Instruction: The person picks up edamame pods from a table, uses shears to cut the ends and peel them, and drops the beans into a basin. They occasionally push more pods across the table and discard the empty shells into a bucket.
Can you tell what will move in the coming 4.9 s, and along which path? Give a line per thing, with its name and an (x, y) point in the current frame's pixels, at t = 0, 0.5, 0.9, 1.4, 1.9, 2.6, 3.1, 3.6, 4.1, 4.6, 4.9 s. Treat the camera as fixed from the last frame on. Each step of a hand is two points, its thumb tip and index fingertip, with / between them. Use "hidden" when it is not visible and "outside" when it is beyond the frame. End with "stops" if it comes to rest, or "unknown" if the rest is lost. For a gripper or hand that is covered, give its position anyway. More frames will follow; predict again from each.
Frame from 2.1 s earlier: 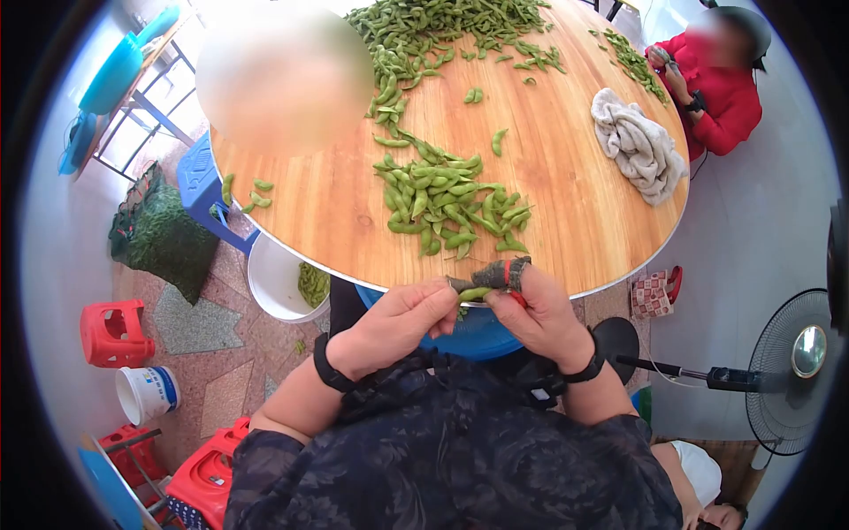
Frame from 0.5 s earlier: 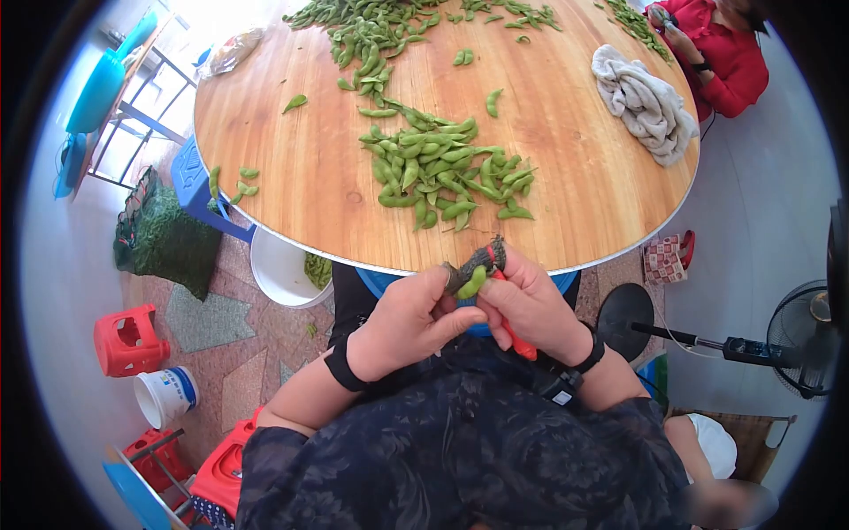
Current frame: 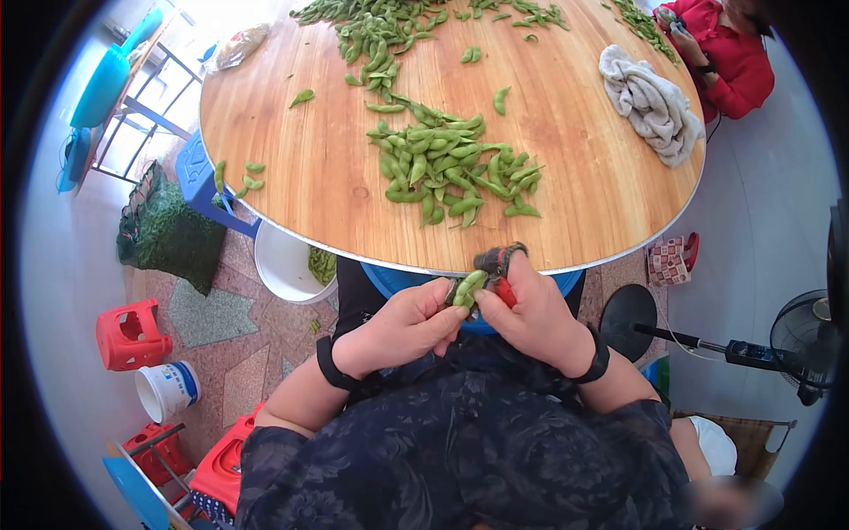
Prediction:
small red-handled shears: (503, 291) (496, 304) (491, 313) (515, 293) (538, 280) hidden hidden (535, 328) (521, 345) (504, 352) (485, 321)
green edamame pod: (468, 288) (463, 322) (471, 315) (495, 292) (492, 284) hidden hidden hidden hidden hidden hidden
green edamame pod: hidden hidden hidden hidden hidden hidden (506, 303) (488, 279) (485, 306) (472, 299) (466, 313)
left hand: (465, 305)/(460, 322) (461, 329)/(450, 332) (458, 323)/(449, 328) (463, 295)/(466, 285) (432, 346)/(413, 332) (293, 279)/(278, 248) (495, 308)/(489, 315) (476, 295)/(460, 302) (472, 311)/(466, 323) (456, 304)/(453, 326) (453, 313)/(447, 335)
right hand: (480, 287)/(492, 276) (476, 316)/(480, 301) (485, 318)/(487, 304) (512, 302)/(519, 293) (519, 283)/(527, 276) (503, 186)/(500, 165) (534, 310)/(520, 276) (515, 297)/(500, 294) (498, 308)/(482, 308) (478, 305)/(472, 311) (482, 323)/(489, 309)

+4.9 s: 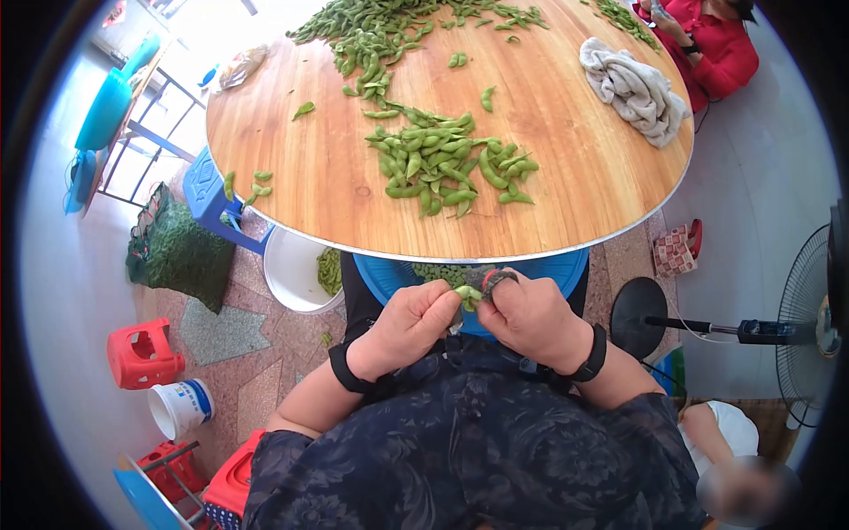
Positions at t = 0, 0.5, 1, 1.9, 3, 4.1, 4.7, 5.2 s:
small red-handled shears: (486, 301) hidden hidden (515, 295) hidden (508, 259) (514, 295) (505, 319)
green edamame pod: (467, 294) (479, 322) (473, 327) (476, 307) hidden hidden hidden hidden
green edamame pod: (515, 197) (515, 197) (515, 197) (515, 197) (510, 194) (473, 256) (477, 276) (470, 281)
left hand: (454, 294)/(450, 318) (466, 305)/(457, 337) (467, 302)/(451, 334) (467, 309)/(455, 332) (360, 296)/(362, 291) (468, 270)/(470, 291) (464, 287)/(450, 293) (466, 308)/(454, 307)
right hand: (484, 304)/(489, 288) (486, 325)/(491, 307) (489, 330)/(500, 316) (494, 298)/(513, 294) (531, 200)/(532, 186) (502, 264)/(485, 250) (502, 280)/(487, 279) (478, 277)/(466, 280)

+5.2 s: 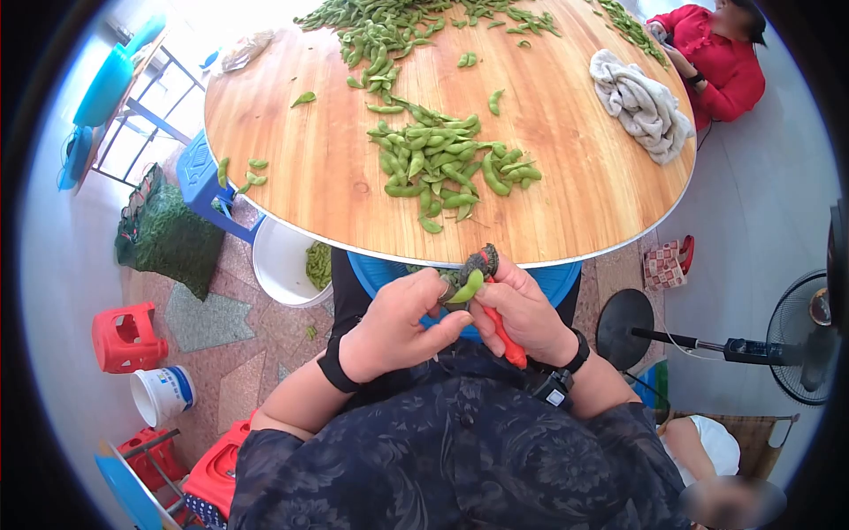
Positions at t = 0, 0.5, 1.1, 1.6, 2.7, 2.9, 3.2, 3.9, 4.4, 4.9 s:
small red-handled shears: (501, 329) (490, 304) hidden hidden hidden (502, 197) (506, 265) (503, 302) (486, 303) (472, 337)
green edamame pod: (467, 288) (451, 285) (453, 308) (453, 302) hidden hidden hidden hidden hidden hidden
green edamame pod: hidden hidden hidden hidden hidden (474, 184) (460, 254) (454, 274) (460, 296) (443, 291)
left hand: (462, 315)/(449, 313) (443, 290)/(423, 304) (443, 313)/(423, 321) (443, 309)/(431, 314) (421, 294)/(409, 300) (452, 271)/(452, 274) (462, 267)/(484, 247) (446, 295)/(449, 297) (444, 315)/(432, 313) (437, 303)/(418, 309)
right hand: (476, 284)/(464, 286) (465, 294)/(467, 280) (475, 299)/(486, 290) (460, 309)/(469, 294) (463, 217)/(446, 207) (477, 202)/(469, 174) (472, 257)/(466, 216) (484, 283)/(473, 286) (475, 295)/(468, 298) (449, 296)/(444, 300)

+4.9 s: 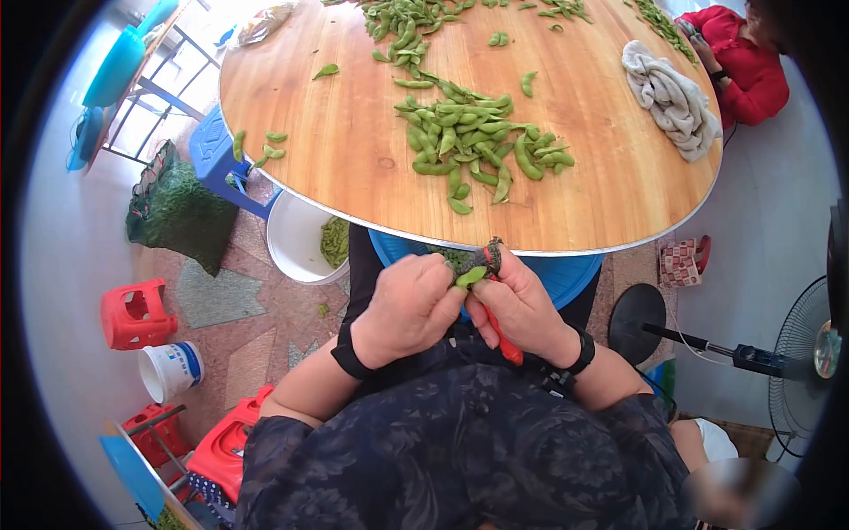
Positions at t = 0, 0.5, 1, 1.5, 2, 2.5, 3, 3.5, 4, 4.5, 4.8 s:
small red-handled shears: (499, 326) (505, 303) hidden hidden hidden hidden (509, 243) (503, 264) (497, 285) (509, 296) (508, 296)
green edamame pod: (471, 276) (469, 296) (470, 300) hidden hidden hidden hidden hidden hidden hidden hidden
green edamame pod: (459, 207) (459, 207) (459, 207) (459, 207) (456, 202) (472, 299) (464, 230) (451, 241) (473, 265) (492, 277) (491, 278)
left hand: (463, 289)/(443, 294) (461, 300)/(440, 316) (458, 300)/(438, 315) (337, 268)/(326, 270) (382, 276)/(387, 271) (464, 305)/(481, 286) (452, 243)/(459, 257) (425, 247)/(435, 257) (452, 283)/(438, 286) (466, 297)/(450, 295) (474, 280)/(471, 295)
right hand: (477, 281)/(472, 285) (479, 302)/(499, 287) (505, 288)/(511, 278) (518, 288)/(524, 285) (474, 209)/(467, 197) (491, 304)/(486, 275) (496, 252)/(490, 232) (471, 207)/(456, 187) (485, 281)/(476, 273) (497, 286)/(483, 276) (496, 286)/(483, 278)

